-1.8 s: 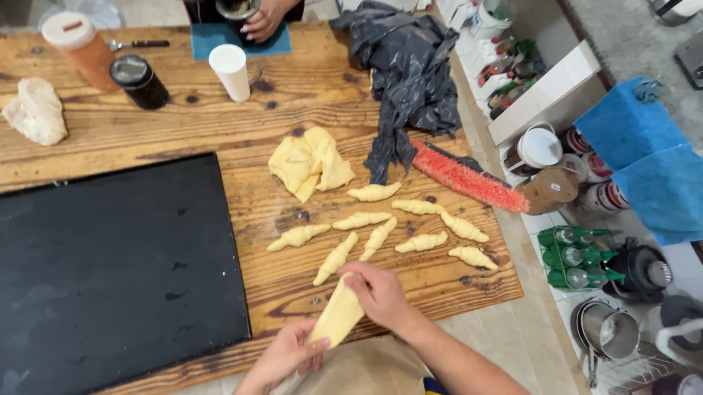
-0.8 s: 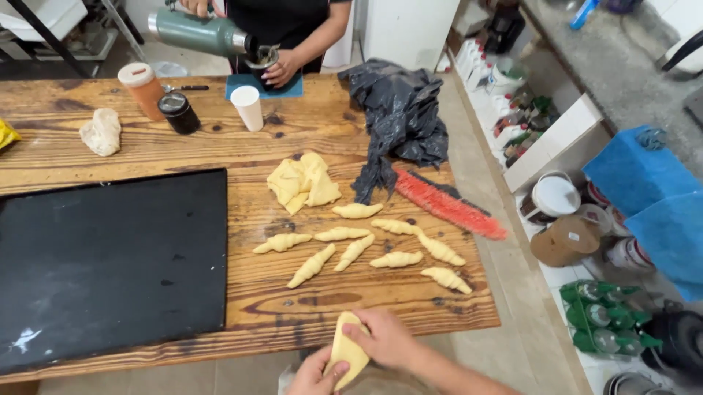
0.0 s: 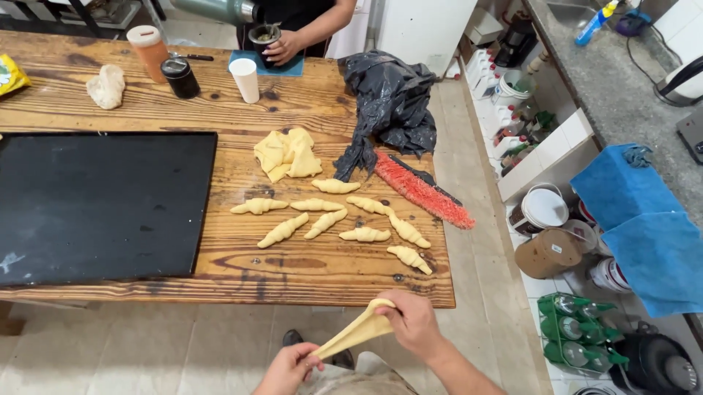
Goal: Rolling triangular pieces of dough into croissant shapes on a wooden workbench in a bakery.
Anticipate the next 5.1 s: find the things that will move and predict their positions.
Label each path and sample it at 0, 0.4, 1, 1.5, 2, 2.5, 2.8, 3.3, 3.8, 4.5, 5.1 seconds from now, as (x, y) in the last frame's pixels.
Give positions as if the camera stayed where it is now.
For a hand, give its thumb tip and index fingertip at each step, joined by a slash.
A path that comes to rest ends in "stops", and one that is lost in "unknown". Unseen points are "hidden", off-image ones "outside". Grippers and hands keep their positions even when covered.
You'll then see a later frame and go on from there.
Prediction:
dough triangle rolled into a croissant: (357, 330) (349, 297) (338, 266) (336, 270) (333, 264) (332, 273) (332, 264) (342, 274) (343, 279) (350, 283) (352, 279)
left hand: (319, 355)/(325, 357) (302, 281)/(309, 278) (327, 297)/(334, 284) (337, 319)/(337, 289) (327, 286)/(331, 275) (324, 293)/(317, 269) (327, 268)/(334, 248) (335, 278)/(344, 255) (333, 278)/(343, 256) (362, 303)/(351, 269) (341, 284)/(347, 263)
right hand: (379, 306)/(374, 303) (375, 315)/(376, 308) (359, 286)/(351, 283) (345, 318)/(340, 290) (355, 276)/(349, 274) (330, 298)/(329, 267) (338, 285)/(330, 266) (344, 306)/(332, 287) (348, 294)/(346, 291) (364, 294)/(358, 283) (353, 322)/(347, 295)

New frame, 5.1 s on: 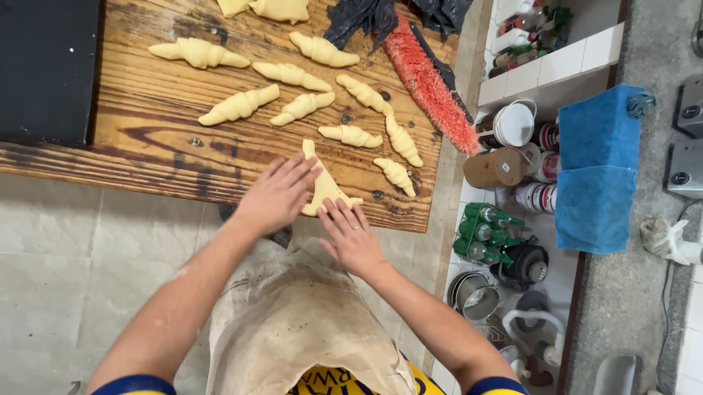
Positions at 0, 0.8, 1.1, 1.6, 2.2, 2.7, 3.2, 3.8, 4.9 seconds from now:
dough triangle rolled into a croissant: (325, 191) (318, 196) (308, 181) (306, 182) (320, 191) (305, 165) (310, 181) (306, 147) (309, 184)
left hand: (310, 193)/(322, 170) (304, 186)/(318, 161) (299, 180)/(313, 153) (295, 164)/(303, 133) (304, 181)/(314, 158) (296, 171)/(309, 147) (299, 171)/(311, 153) (292, 161)/(294, 144) (281, 189)/(288, 178)
right hand: (318, 237)/(316, 210) (310, 235)/(308, 198) (315, 204)/(312, 171) (295, 198)/(294, 159) (339, 209)/(327, 192) (304, 182)/(304, 143) (308, 198)/(312, 157) (310, 162)/(309, 128) (329, 196)/(327, 178)

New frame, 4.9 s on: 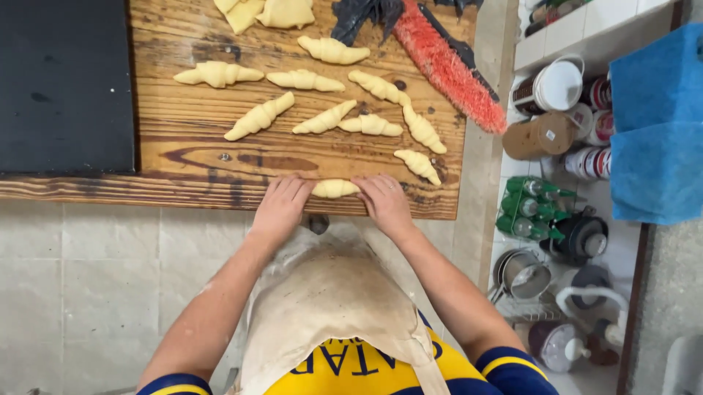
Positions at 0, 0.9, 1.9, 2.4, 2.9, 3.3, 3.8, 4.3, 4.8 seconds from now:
dough triangle rolled into a croissant: (334, 189) (331, 174) stops
long dough triangle: hidden (275, 10) (293, 15) (315, 10) outside outside (213, 47) (258, 123) (218, 156)
small folded dough piece: hidden hidden hidden (329, 53) outside outside stops
left hand: (308, 195)/(314, 184) (129, 175)/(139, 161) (158, 117)/(174, 105) (159, 110)/(177, 103) outside outside (204, 50)/(211, 15) (232, 125)/(250, 99) (207, 171)/(229, 150)
right hand: (355, 196)/(352, 179) outside (315, 50)/(270, 38) (354, 27)/(321, 15) outside (258, 2)/outside (233, 52)/(242, 41) (326, 131)/(319, 127) (364, 330)/(365, 302)

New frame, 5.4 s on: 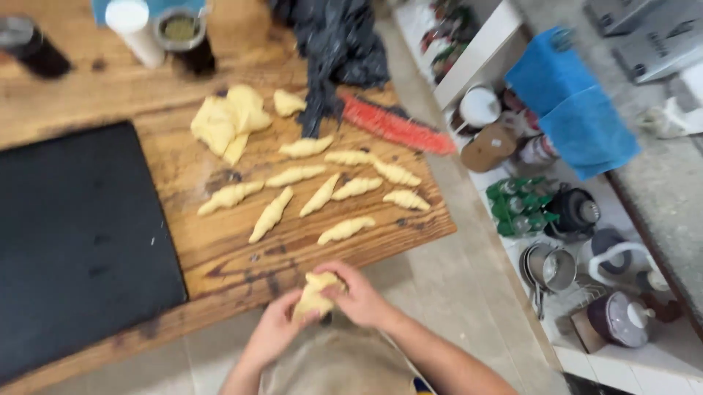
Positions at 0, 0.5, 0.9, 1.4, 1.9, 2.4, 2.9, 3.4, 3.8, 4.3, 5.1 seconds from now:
long dough triangle: (315, 296) (317, 318) (317, 307) (318, 310) (309, 318) (329, 292) (327, 288) (279, 288) (224, 264) (233, 265) (245, 268)
left hand: (318, 310)/(320, 292) (311, 333)/(311, 319) (302, 339)/(301, 323) (321, 310)/(332, 311) (321, 323)/(321, 315) (315, 325)/(320, 312) (288, 319)/(298, 312) (236, 283)/(241, 277) (199, 244)/(196, 229) (240, 311)/(243, 295) (223, 260)/(221, 233)
right hand: (320, 288)/(315, 267) (327, 303)/(327, 297) (330, 296)/(325, 289) (309, 315)/(313, 290) (310, 295)/(312, 283) (336, 276)/(340, 259) (344, 276)/(347, 256) (300, 303)/(302, 287) (253, 291)/(241, 280) (266, 288)/(260, 277) (253, 292)/(244, 284)

